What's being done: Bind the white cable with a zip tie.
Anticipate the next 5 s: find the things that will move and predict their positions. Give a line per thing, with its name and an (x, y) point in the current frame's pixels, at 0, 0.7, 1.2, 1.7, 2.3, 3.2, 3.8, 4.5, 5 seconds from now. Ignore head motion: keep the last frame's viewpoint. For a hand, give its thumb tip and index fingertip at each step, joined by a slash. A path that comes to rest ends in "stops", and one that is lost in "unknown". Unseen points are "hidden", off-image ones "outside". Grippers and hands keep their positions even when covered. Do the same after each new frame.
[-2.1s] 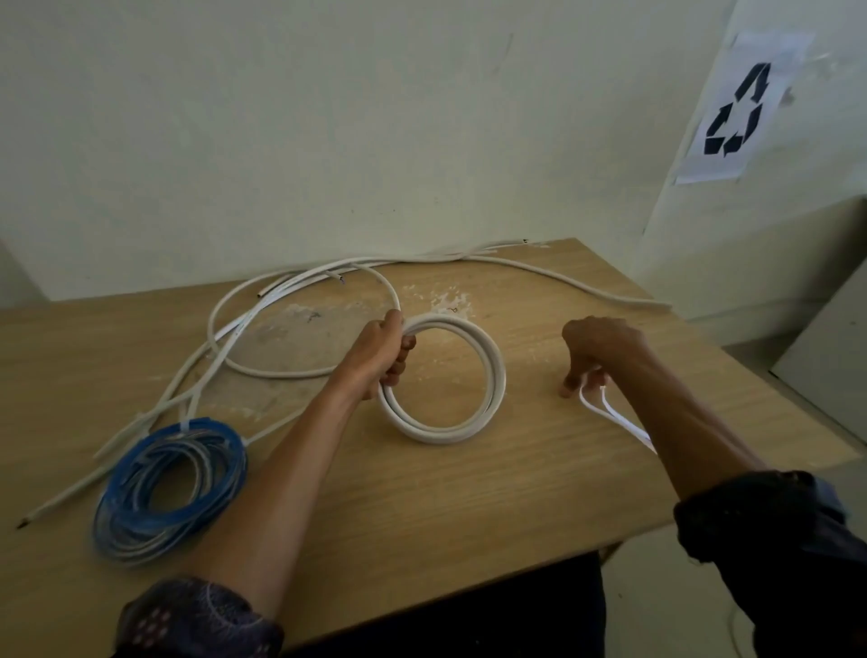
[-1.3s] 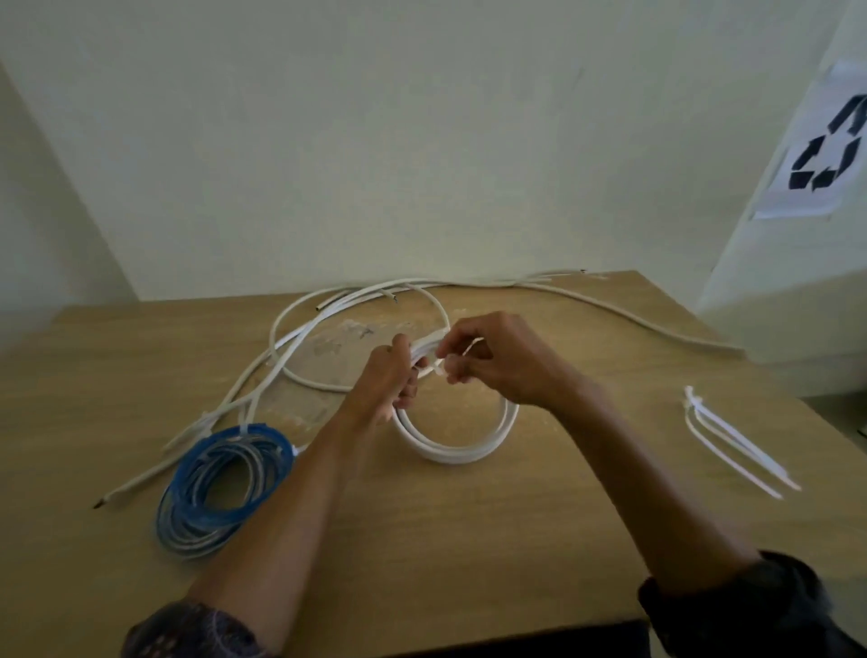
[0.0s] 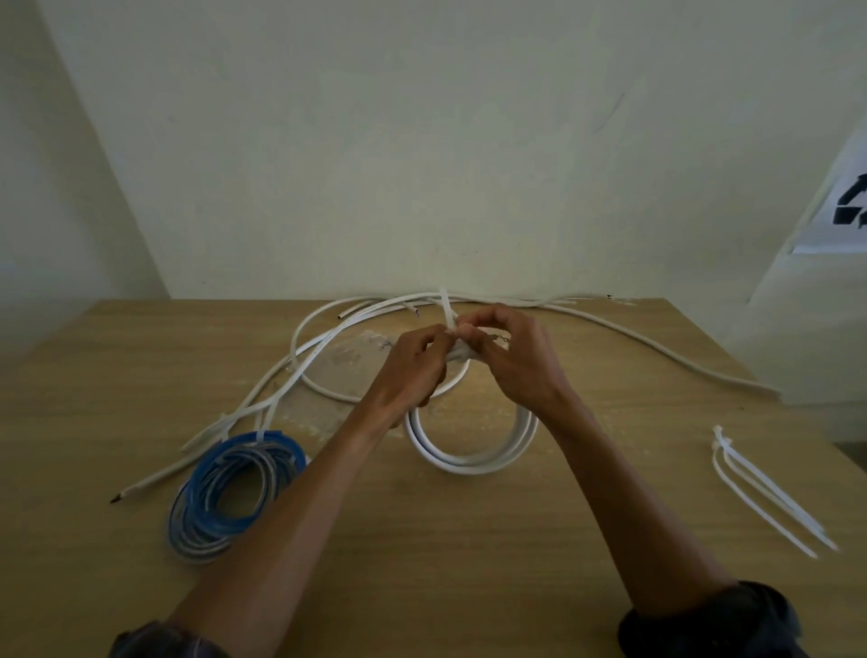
large white cable coil: (471, 411) (461, 412) (464, 409) (466, 402) (461, 405) (469, 426) (476, 426) (371, 444) (245, 486)
white zip tie: (450, 323) (462, 329) (458, 333) (463, 336) (456, 339) (474, 338) (485, 344) (381, 353) (276, 389)
left hand: (450, 327)/(456, 358) (449, 329)/(460, 309) (457, 332)/(458, 322) (457, 331)/(461, 320) (447, 329)/(450, 323) (473, 337)/(477, 345) (481, 332)/(490, 362) (384, 341)/(382, 368) (279, 381)/(270, 410)
right hand: (459, 329)/(458, 331) (466, 320)/(465, 319) (459, 331)/(460, 326) (459, 313)/(456, 309) (450, 322)/(452, 315) (473, 295)/(475, 301) (479, 316)/(480, 325) (393, 363)/(392, 380) (284, 388)/(289, 427)

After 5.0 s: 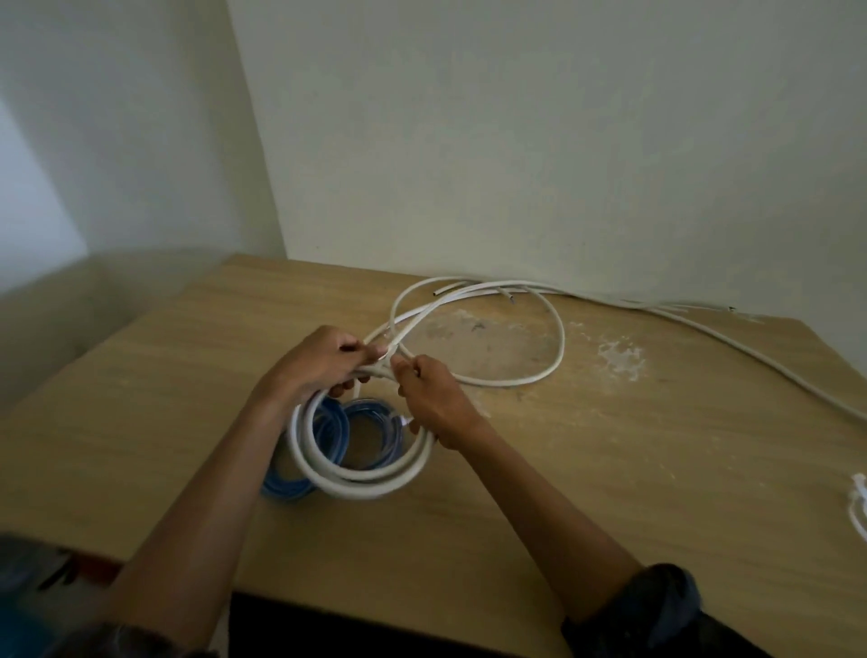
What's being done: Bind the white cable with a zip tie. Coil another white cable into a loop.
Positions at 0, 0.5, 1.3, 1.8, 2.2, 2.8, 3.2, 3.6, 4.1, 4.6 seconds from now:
large white cable coil: (360, 433) (377, 453) (387, 450) stops
white zip tie: (389, 351) (398, 378) (411, 389) stops
short white cable: (481, 285) (481, 285) (492, 285) (564, 203) (574, 227) (504, 214) (493, 232) (513, 239) (550, 212) (495, 247)
left hand: (391, 345)/(377, 370) (396, 358)/(385, 382) (399, 360)/(389, 346) (440, 278)/(436, 286) (439, 279)/(434, 296) (442, 254)/(452, 251) (488, 314)/(501, 266) (515, 319)/(497, 323) (485, 238)/(496, 277) (425, 217)/(466, 209)
right hand: (395, 352)/(396, 388) (408, 372)/(413, 407) (491, 384)/(487, 378) (537, 313)/(561, 278) (603, 231)/(610, 221) (487, 307)/(491, 256) (494, 306)/(501, 281) (522, 308)/(547, 232) (608, 212)/(595, 197) (514, 296)/(500, 280)

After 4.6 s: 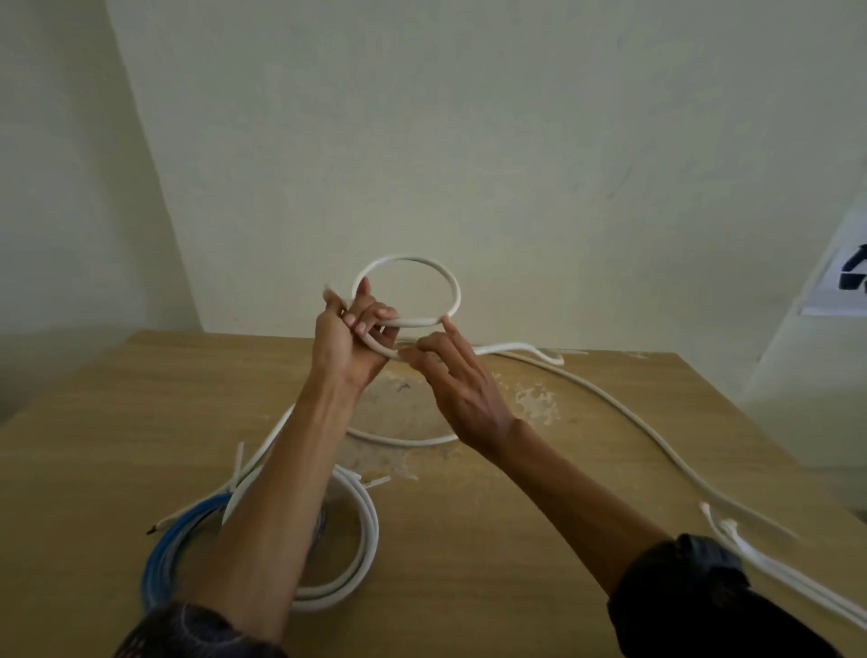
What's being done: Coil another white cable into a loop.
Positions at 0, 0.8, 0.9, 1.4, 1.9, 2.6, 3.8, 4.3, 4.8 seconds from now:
short white cable: (413, 309) (408, 368) (411, 368) (421, 374) (442, 403) (456, 430) (448, 416) (450, 429) (450, 424)
left hand: (337, 291)/(373, 284) (366, 316)/(352, 355) (362, 317)/(353, 356) (363, 330)/(372, 373) (394, 347)/(388, 392) (432, 362)/(421, 410) (432, 374)/(426, 405) (430, 373)/(445, 411) (424, 365)/(434, 405)
right hand: (424, 360)/(410, 347) (414, 400)/(436, 398) (425, 376)/(440, 389) (488, 360)/(481, 366) (531, 328)/(524, 335) (436, 375)/(442, 390) (482, 385)/(468, 361) (470, 383)/(454, 372) (469, 382)/(455, 368)

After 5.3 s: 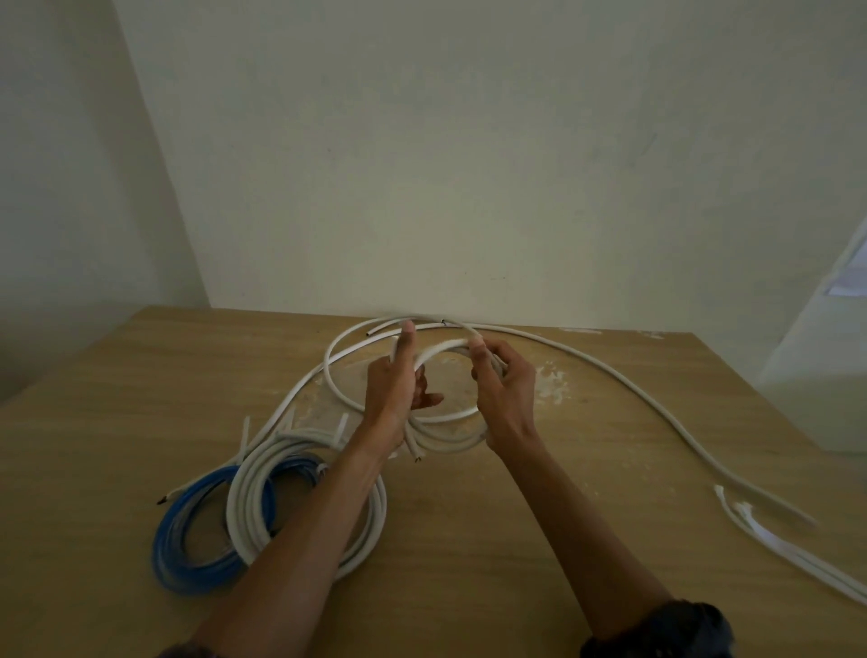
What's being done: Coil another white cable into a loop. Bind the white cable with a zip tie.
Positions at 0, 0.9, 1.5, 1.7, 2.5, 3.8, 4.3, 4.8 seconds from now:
short white cable: (448, 396) (442, 435) (461, 428) (476, 440) (562, 478) (487, 427) (480, 429) (494, 450)
white zip tie: hidden hidden hidden hidden (757, 526) (525, 400) (479, 394) (495, 370)
left hand: (412, 323)/(426, 377) (471, 335)/(472, 374) (436, 365)/(444, 407) (462, 368)/(466, 404) (554, 402)/(552, 439) (450, 374)/(460, 401) (448, 376)/(460, 406) (487, 372)/(499, 393)
right hand: (479, 339)/(466, 346) (459, 392)/(470, 386) (484, 391)/(496, 397) (478, 402)/(483, 387) (685, 483)/(741, 490) (531, 405)/(520, 398) (491, 423)/(481, 414) (503, 382)/(504, 372)

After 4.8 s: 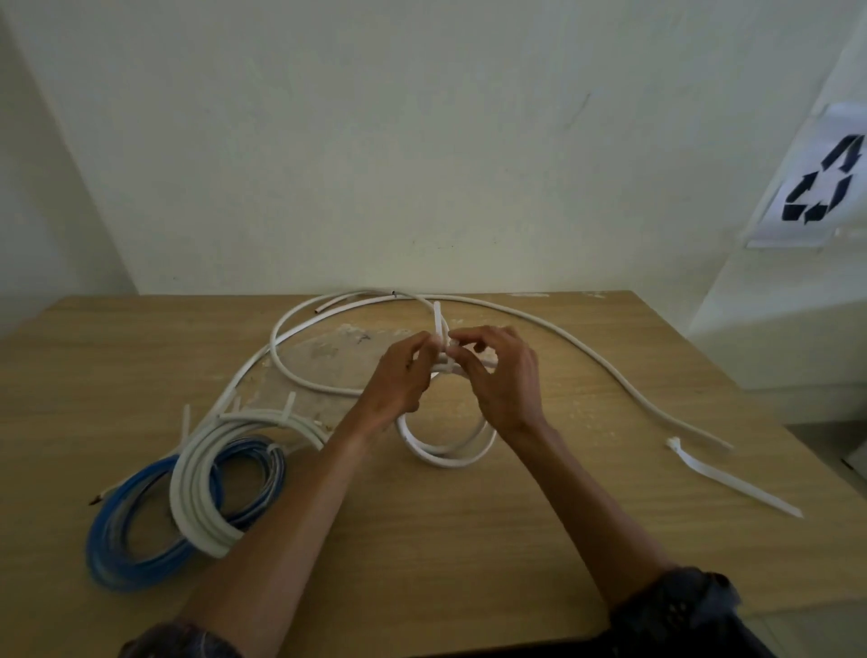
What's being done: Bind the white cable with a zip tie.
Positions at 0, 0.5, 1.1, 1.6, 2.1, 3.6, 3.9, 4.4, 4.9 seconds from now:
short white cable: (446, 412) (444, 414) (439, 421) (437, 427) (437, 429) (439, 432) (442, 437) (441, 436) (434, 440)
white zip tie: (442, 335) (442, 352) (443, 350) (439, 347) (449, 355) (442, 360) (448, 366) (448, 354) (440, 354)
left hand: (435, 337)/(448, 357) (439, 339)/(450, 359) (438, 345)/(442, 360) (437, 348)/(441, 352) (444, 348)/(444, 362) (438, 353)/(438, 362) (438, 360)/(439, 361) (442, 358)/(434, 370) (447, 364)/(429, 391)
right hand: (450, 346)/(450, 336) (449, 346)/(449, 338) (443, 350)/(454, 334) (446, 350)/(447, 346) (451, 345)/(455, 341) (451, 341)/(448, 339) (460, 329)/(459, 332) (452, 319)/(451, 326) (446, 322)/(443, 327)

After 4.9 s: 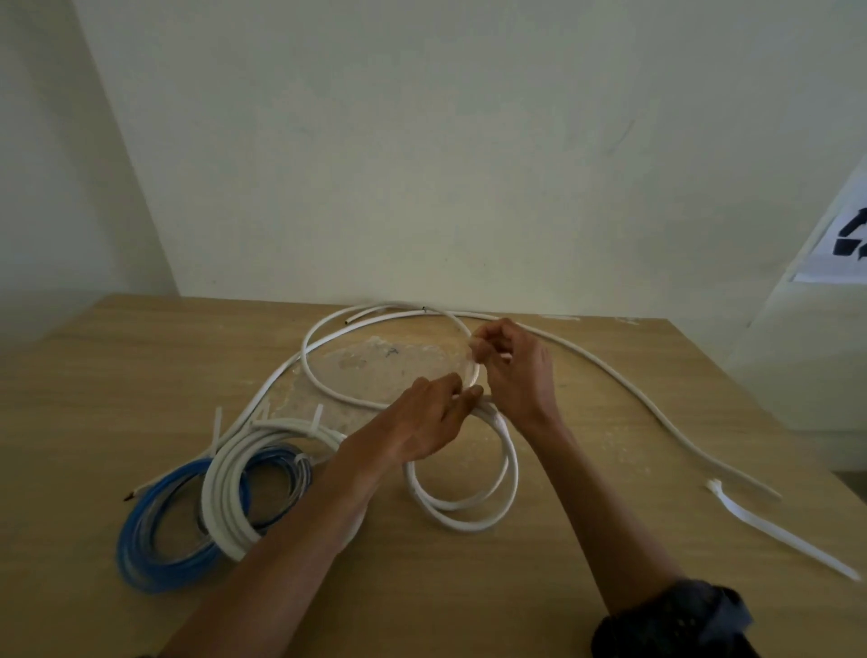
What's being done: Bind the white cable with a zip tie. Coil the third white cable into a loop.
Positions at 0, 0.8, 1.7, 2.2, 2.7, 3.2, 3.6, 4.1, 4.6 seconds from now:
short white cable: (462, 464) (431, 445) (429, 428) (338, 441) (287, 492) (200, 480) stops
white zip tie: (473, 376) (421, 345) (437, 346) (344, 360) (270, 418) (202, 403) (212, 402) (224, 401) (224, 401)
curled white cable: (377, 406) (377, 406) (377, 406) (377, 406) (377, 406) (377, 406) (377, 406) (407, 335) (480, 253)
left hand: (479, 386)/(460, 412) (436, 352)/(436, 395) (389, 389)/(404, 406) (295, 371)/(313, 408) (235, 419)/(237, 427) (177, 398)/(173, 404) (313, 375)/(310, 370) (374, 345)/(376, 325) (376, 328)/(375, 334)
right hand: (480, 344)/(477, 348) (436, 360)/(422, 372) (442, 345)/(454, 389) (362, 348)/(354, 401) (278, 448)/(300, 425) (224, 406)/(243, 417) (349, 407)/(368, 389) (445, 353)/(441, 358) (551, 321)/(535, 323)

